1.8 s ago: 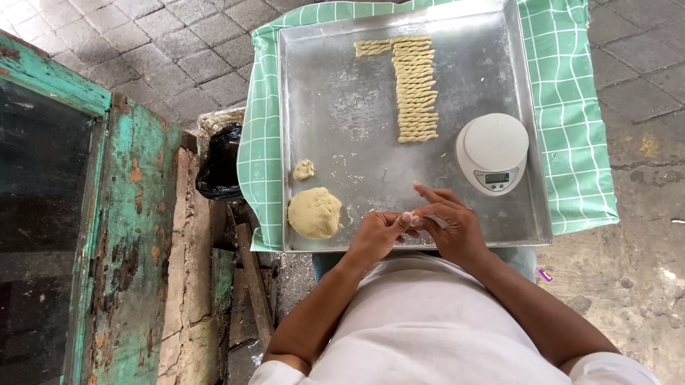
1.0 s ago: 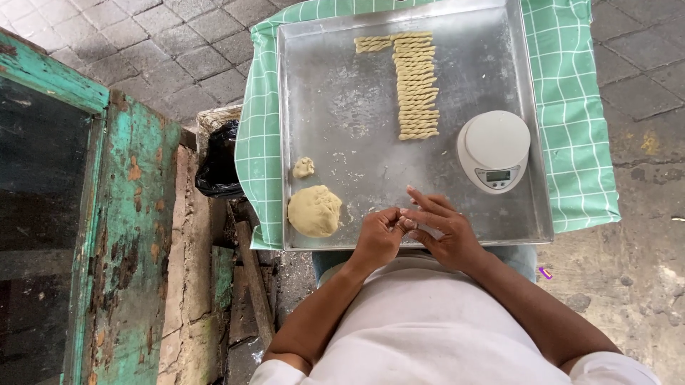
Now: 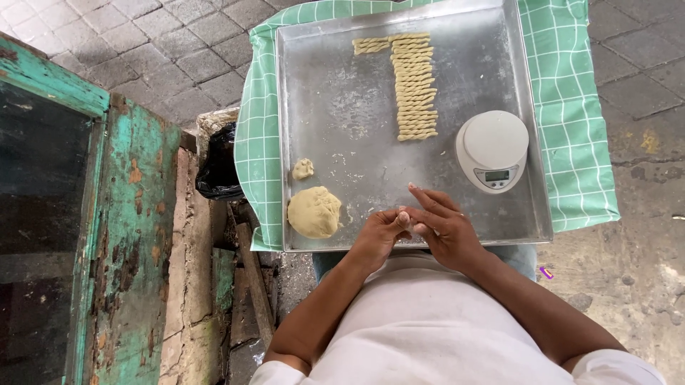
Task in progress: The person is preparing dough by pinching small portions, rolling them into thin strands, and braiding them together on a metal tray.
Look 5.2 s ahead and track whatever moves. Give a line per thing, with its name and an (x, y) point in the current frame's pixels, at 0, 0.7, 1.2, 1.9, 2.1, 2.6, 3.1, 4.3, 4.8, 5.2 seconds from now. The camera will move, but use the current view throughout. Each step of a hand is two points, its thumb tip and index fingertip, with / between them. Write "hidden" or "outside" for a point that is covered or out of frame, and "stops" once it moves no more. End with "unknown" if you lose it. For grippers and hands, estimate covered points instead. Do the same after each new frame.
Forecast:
left hand: (408, 212)/(418, 218) (415, 208)/(423, 218) (415, 220)/(416, 233) (414, 212)/(426, 227) (415, 216)/(422, 228) (409, 216)/(414, 231) (412, 221)/(423, 214) (410, 217)/(418, 216) stops

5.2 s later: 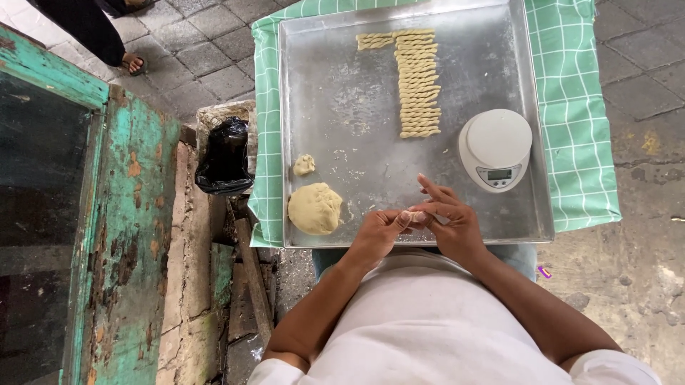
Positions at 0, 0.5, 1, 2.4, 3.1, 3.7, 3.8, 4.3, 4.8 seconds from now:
left hand: (410, 210)/(421, 216) (412, 207)/(417, 216) (407, 209)/(417, 222) (302, 105)/(263, 93) (304, 105)/(264, 92) (306, 105)/(263, 92) (305, 105)/(263, 93) (302, 100)/(259, 91) (290, 96)/(255, 94)
right hand: (416, 214)/(412, 210) (411, 220)/(412, 204) (407, 222)/(409, 217) (316, 137)/(326, 97) (315, 138)/(321, 103) (340, 182)/(338, 151) (325, 161)/(327, 127) (336, 184)/(337, 147) (337, 132)/(340, 97)

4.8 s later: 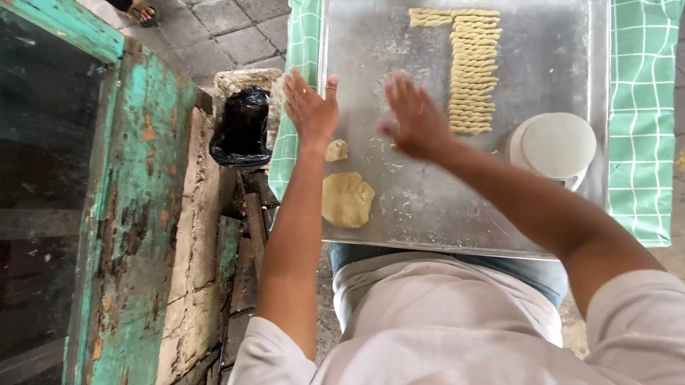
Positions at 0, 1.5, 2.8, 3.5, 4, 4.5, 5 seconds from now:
small pale dough piece: hidden hidden (411, 155) (416, 155) (423, 175) (429, 179) (437, 179)
left hand: (332, 76)/(291, 68) (345, 78)/(298, 59) (413, 197)/(406, 156) (416, 198)/(410, 159) (421, 218)/(419, 178) (430, 225)/(421, 185) (436, 231)/(423, 188)
right hand: (382, 122)/(388, 83) (357, 138)/(362, 90) (419, 182)/(414, 155) (421, 180)/(422, 152) (429, 204)/(426, 171) (436, 212)/(439, 180) (447, 205)/(454, 175)

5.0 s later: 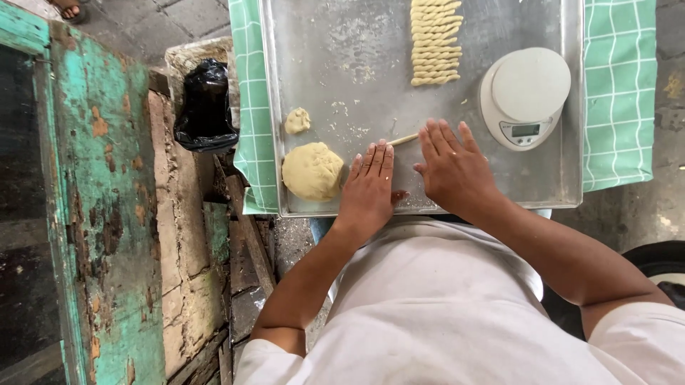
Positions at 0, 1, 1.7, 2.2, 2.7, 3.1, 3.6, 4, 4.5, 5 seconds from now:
left hand: (408, 194)/(390, 150) (406, 183)/(392, 139) (416, 184)/(395, 139) (417, 182)/(396, 137) (419, 177)/(395, 131) (412, 185)/(396, 140) (410, 182)/(396, 137) (412, 187)/(395, 141) (411, 181)/(393, 136) (412, 179)/(395, 136)
right hand: (416, 165)/(422, 132) (401, 164)/(406, 130) (404, 167)/(417, 130) (407, 166)/(422, 128) (414, 157)/(430, 120) (408, 170)/(407, 137) (407, 170)/(411, 135) (411, 172)/(416, 137) (411, 167)/(420, 131) (414, 166)/(421, 132)

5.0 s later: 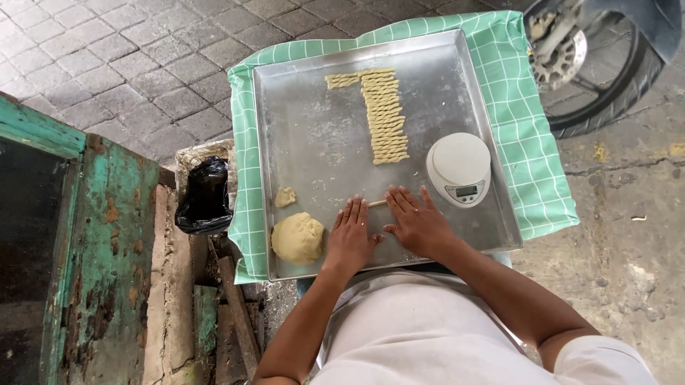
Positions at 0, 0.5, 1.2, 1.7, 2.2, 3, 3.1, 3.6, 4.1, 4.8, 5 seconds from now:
small pale dough piece: (377, 203) (377, 205) (378, 205) (379, 205) (378, 205) (378, 207) (379, 207) (385, 208) (383, 212) (390, 215) (388, 214)
left hand: (383, 237)/(364, 203) (385, 239)/(364, 205) (385, 239)/(364, 207) (384, 239)/(364, 206) (384, 238)/(363, 207) (353, 220)/(351, 209) (353, 218)/(352, 212) (370, 222)/(368, 214) (380, 223)/(377, 203) (385, 212)/(386, 211) (383, 207)/(385, 206)
right hand: (383, 225)/(386, 199) (383, 228)/(388, 200) (386, 230)/(391, 201) (385, 229)/(390, 200) (386, 227)/(391, 197) (407, 199)/(402, 193) (405, 199)/(405, 196) (402, 213)/(402, 210) (384, 224)/(384, 217) (396, 224)/(391, 223) (400, 220)/(396, 218)

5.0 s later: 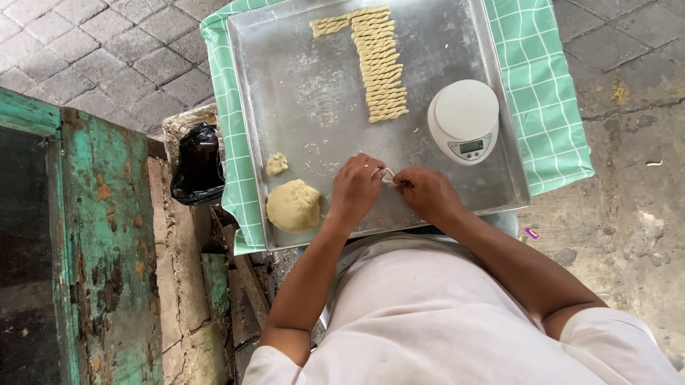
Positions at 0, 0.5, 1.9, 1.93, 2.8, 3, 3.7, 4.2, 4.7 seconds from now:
small pale dough piece: (387, 176) (384, 188) (383, 189) stops
left hand: (381, 169)/(384, 168) (374, 196)/(376, 195) (375, 192)/(370, 189) (375, 192)/(370, 188) (372, 192)/(368, 192) (370, 194)/(368, 189) (370, 196)/(368, 196) stops

